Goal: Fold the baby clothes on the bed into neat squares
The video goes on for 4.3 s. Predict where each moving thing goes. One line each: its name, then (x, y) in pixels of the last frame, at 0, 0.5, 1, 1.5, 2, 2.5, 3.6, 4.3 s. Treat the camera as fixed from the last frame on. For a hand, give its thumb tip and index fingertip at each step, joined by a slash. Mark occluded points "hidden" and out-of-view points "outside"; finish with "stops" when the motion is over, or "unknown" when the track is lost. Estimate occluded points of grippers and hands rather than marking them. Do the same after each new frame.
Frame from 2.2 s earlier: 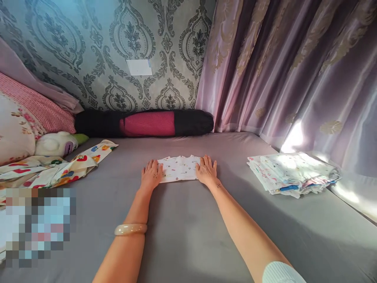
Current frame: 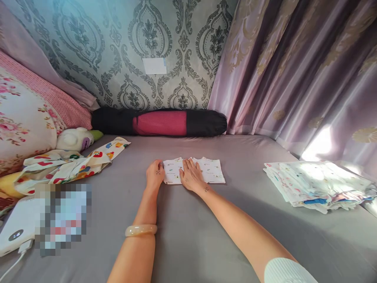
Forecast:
small white baby garment with tiny print: (192, 171) (193, 171) (193, 170) (193, 171) (192, 170) (192, 171) (195, 163) (198, 176)
left hand: (159, 165)/(162, 161) (157, 164)/(161, 160) (158, 164)/(161, 160) (173, 164)/(178, 160) (189, 171)/(187, 164) (175, 162)/(177, 161) (173, 154)/(175, 151) (166, 181)/(174, 176)
right hand: (181, 169)/(183, 160) (171, 170)/(172, 161) (164, 171)/(166, 162) (187, 166)/(188, 158) (193, 169)/(193, 161) (212, 161)/(209, 158) (218, 154)/(216, 153) (227, 177)/(222, 176)

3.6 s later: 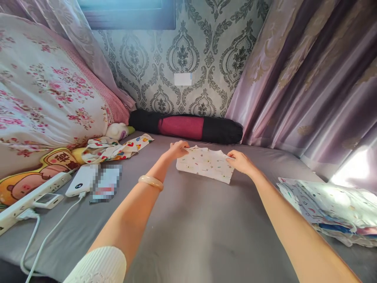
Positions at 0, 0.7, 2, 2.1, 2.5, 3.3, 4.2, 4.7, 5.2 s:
small white baby garment with tiny print: (205, 164) (206, 174) (200, 183) stops
left hand: (186, 152)/(189, 150) (178, 173)/(185, 170) (201, 183)/(201, 174) (201, 182)/(201, 174) (196, 179)/(194, 170) (189, 176)/(188, 169) (195, 179)/(193, 171) (197, 182)/(196, 175) (178, 166)/(180, 165)
right hand: (228, 159)/(226, 158) (233, 180)/(228, 179) (205, 182)/(204, 172) (205, 182)/(203, 172) (209, 180)/(209, 171) (214, 179)/(216, 171) (213, 177)/(214, 169) (209, 180)/(209, 172) (197, 177)/(198, 170)

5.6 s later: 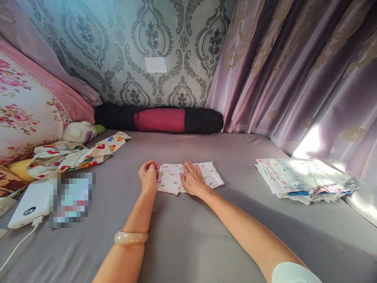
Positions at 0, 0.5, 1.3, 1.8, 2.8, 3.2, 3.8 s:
left hand: (154, 165)/(155, 162) (154, 165)/(155, 162) (152, 165)/(153, 162) (152, 165)/(152, 162) (184, 176)/(185, 170) (183, 175)/(184, 169) (182, 176)/(182, 169)
right hand: (182, 174)/(183, 165) (173, 175)/(174, 165) (166, 175)/(168, 165) (160, 176)/(162, 166) (189, 174)/(190, 165) (192, 173)/(193, 164) (195, 173)/(196, 164)

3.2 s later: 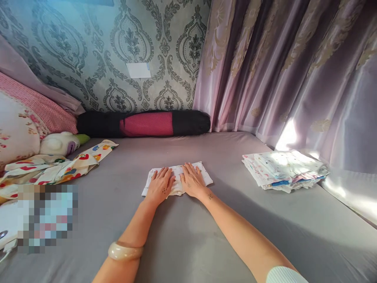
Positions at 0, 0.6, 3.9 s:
small white baby garment with tiny print: (177, 179) (178, 179) (303, 161)
left hand: (173, 178)/(173, 171) (171, 179)/(172, 172) (270, 163)/(261, 166)
right hand: (181, 174)/(182, 166) (184, 174)/(186, 166) (320, 154)/(311, 149)

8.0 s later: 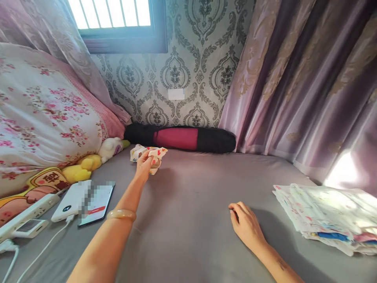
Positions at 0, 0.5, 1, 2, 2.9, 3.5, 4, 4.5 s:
cream baby shirt with colorful letters: (150, 156) (182, 169) (188, 177) (193, 174) (207, 164) (212, 157) (205, 145) (215, 159)
left hand: (156, 154)/(156, 150) (193, 171)/(193, 168) (207, 181)/(204, 171) (198, 191)/(195, 193) (179, 111)/(176, 110) unknown
right hand: (233, 211)/(229, 210) (217, 182)/(210, 179) (211, 180)/(205, 177) (221, 166)/(220, 164) (271, 129)/(264, 124) (256, 110)/(255, 111) (253, 111)/(251, 113) (253, 111)/(250, 114)

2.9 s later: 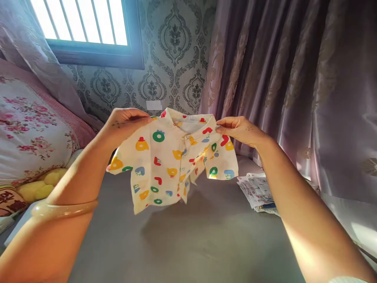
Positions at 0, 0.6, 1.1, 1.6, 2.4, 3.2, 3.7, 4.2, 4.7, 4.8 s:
cream baby shirt with colorful letters: (176, 160) (182, 156) (177, 147) (185, 157) (181, 150) (180, 152) (143, 214) (172, 228) (176, 223) (176, 222)
right hand: (214, 132)/(212, 128) (208, 119)/(209, 120) (208, 120)/(208, 121) (209, 120)/(208, 121) (210, 123)/(209, 124) (220, 129)/(217, 127) (265, 133)/(249, 124) (200, 152)/(197, 154) (197, 164)/(196, 167) (196, 165)/(196, 168)

